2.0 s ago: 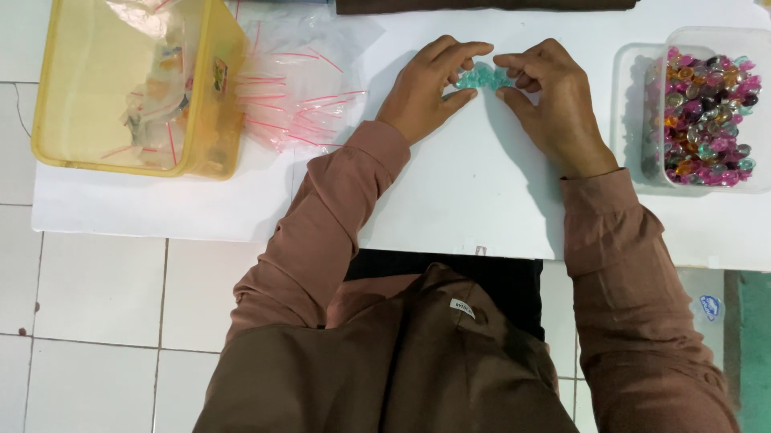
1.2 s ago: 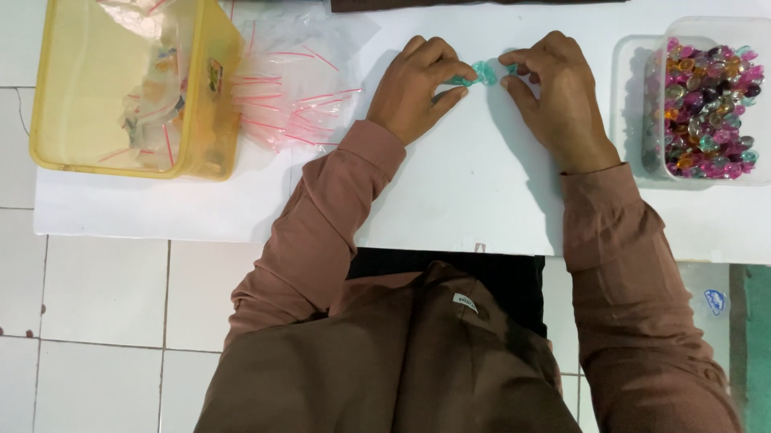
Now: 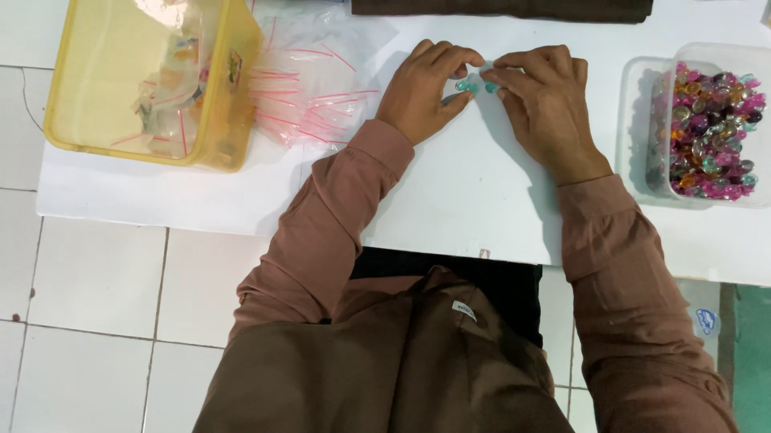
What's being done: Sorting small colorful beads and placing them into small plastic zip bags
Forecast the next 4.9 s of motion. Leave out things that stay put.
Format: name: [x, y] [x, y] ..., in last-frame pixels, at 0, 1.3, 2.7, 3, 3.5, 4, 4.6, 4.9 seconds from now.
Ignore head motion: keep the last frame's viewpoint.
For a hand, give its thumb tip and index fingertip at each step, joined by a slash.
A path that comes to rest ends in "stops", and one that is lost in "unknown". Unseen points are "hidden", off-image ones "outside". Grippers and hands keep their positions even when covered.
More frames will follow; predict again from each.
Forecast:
bunch of teal beads: [477, 83] [487, 87] [502, 83] [506, 85] [509, 85] [507, 84] [498, 84] [494, 83]
left hand: [467, 94]/[479, 68] [471, 96]/[491, 72] [472, 107]/[482, 46] [475, 111]/[485, 61] stops
right hand: [504, 86]/[485, 72] [498, 98]/[492, 84] [495, 113]/[500, 64] [503, 113]/[507, 66] [539, 96]/[527, 65] [538, 89]/[531, 69] [521, 93]/[517, 76] [519, 86]/[514, 78]

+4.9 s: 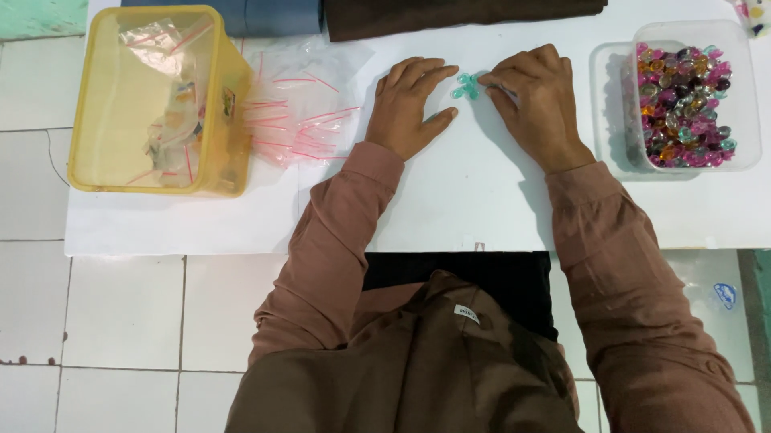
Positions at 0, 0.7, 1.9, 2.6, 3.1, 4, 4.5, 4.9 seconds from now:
single teal bead: hidden hidden hidden [509, 73] [536, 93] hidden hidden hidden
left hand: [452, 111]/[455, 71] [450, 112]/[453, 68] [452, 113]/[453, 67] [449, 115]/[457, 74] [472, 121]/[485, 80] [595, 196]/[645, 159] [492, 149]/[505, 98] [311, 94]/[258, 39]
right hand: [488, 85]/[481, 78] [485, 84]/[464, 71] [464, 107]/[466, 99] [511, 73]/[512, 68] [537, 96]/[537, 89] [665, 97]/[668, 71] [635, 92]/[625, 74] [352, 79]/[335, 69]

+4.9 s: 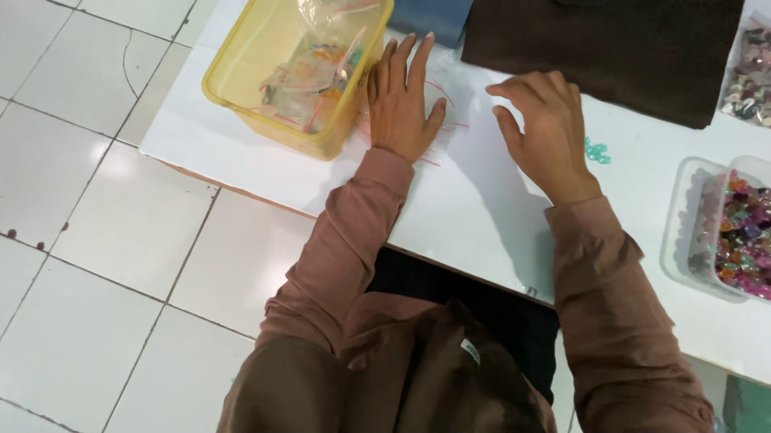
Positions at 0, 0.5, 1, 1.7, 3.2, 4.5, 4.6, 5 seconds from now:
small clear zip bag: hidden [444, 73] [561, 72] [570, 101] [557, 129] [563, 89] stops
left hand: [439, 102]/[429, 38] [448, 87]/[435, 32] [565, 79]/[561, 64] [561, 90]/[568, 85] [548, 135]/[569, 114] [575, 102]/[573, 72] stops
right hand: [501, 106]/[491, 92] [463, 51]/[456, 52] [567, 112]/[571, 115] [590, 120]/[607, 104] [548, 142]/[561, 132] [592, 150]/[629, 110] [577, 155]/[599, 117] [593, 157]/[604, 122]

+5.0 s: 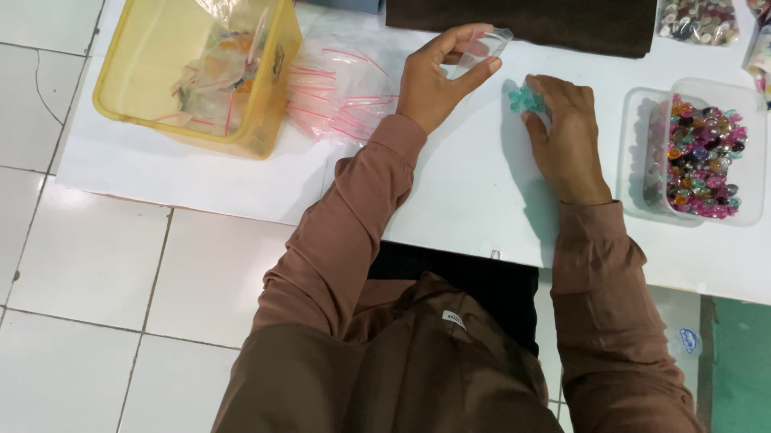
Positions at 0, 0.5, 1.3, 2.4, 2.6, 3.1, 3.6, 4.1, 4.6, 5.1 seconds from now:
bunch of teal beads: [526, 100] [519, 100] [509, 101] [543, 85] [529, 58] [466, 98] [471, 97] [476, 96] [499, 100] [506, 100]
small clear zip bag: [481, 51] [484, 60] [482, 63] [486, 64] [487, 65] [480, 59] [487, 60] [486, 77] [499, 77] [505, 87]
left hand: [496, 63]/[490, 32] [500, 72]/[496, 40] [503, 78]/[496, 41] [503, 78]/[501, 44] [505, 83]/[503, 46] [497, 63]/[491, 31] [497, 68]/[500, 37] [477, 60]/[509, 50] [488, 55]/[491, 53] [503, 67]/[503, 67]
right hand: [529, 114]/[532, 76] [539, 108]/[525, 96] [529, 40]/[508, 34] [539, 85]/[529, 72] [531, 59]/[521, 44] [547, 54]/[530, 47] [544, 60]/[536, 44] [518, 68]/[515, 41] [513, 70]/[516, 61] [518, 64]/[515, 71]

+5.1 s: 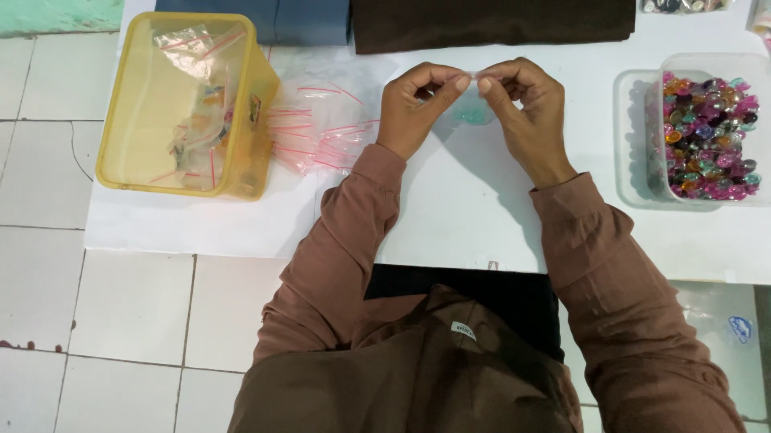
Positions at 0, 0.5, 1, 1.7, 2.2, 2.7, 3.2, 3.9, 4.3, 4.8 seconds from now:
bunch of teal beads: [472, 114] [469, 118] [473, 112] [479, 94] [471, 81] [474, 73] [466, 87] [486, 75] [459, 85] [470, 87]
small clear zip bag: [472, 100] [469, 104] [475, 87] [483, 58] [474, 47] [471, 104] [460, 95] [474, 83] [457, 88] [467, 76]
left hand: [466, 82]/[467, 81] [464, 83]/[461, 92] [464, 82]/[466, 64] [466, 89]/[465, 76] [464, 87]/[457, 59] [445, 63]/[457, 45] [455, 76]/[452, 44] [437, 62]/[446, 51] [437, 57]/[450, 37] [465, 95]/[439, 31]
right hand: [480, 76]/[480, 83] [479, 79]/[481, 90] [486, 71]/[485, 77] [485, 71]/[490, 68] [470, 87]/[480, 68] [491, 85]/[481, 83] [484, 75]/[488, 57] [495, 66]/[498, 67] [474, 87]/[477, 86] [473, 82]/[481, 74]

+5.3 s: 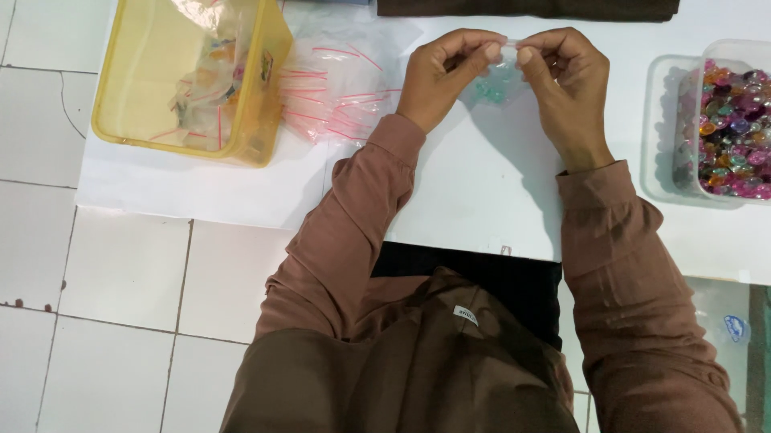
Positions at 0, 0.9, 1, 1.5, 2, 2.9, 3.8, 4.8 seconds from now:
bunch of teal beads: [492, 90] [490, 85] [485, 88] [467, 113] [141, 110] [247, 38] hidden hidden
small clear zip bag: [498, 75] [495, 69] [490, 70] [484, 95] [143, 82] [246, 10] hidden hidden
left hand: [496, 50]/[505, 43] [494, 43]/[502, 40] [492, 46]/[500, 39] [474, 89]/[479, 83] [112, 70]/[125, 57] [442, 84]/[438, 16] [653, 191]/[721, 175] [651, 186]/[714, 180]
right hand: [521, 47]/[522, 48] [522, 42]/[520, 50] [521, 42]/[518, 50] [488, 94]/[491, 88] [200, 38]/[195, 38] [652, 142]/[664, 95] [723, 86]/[726, 62] [740, 77]/[720, 55]

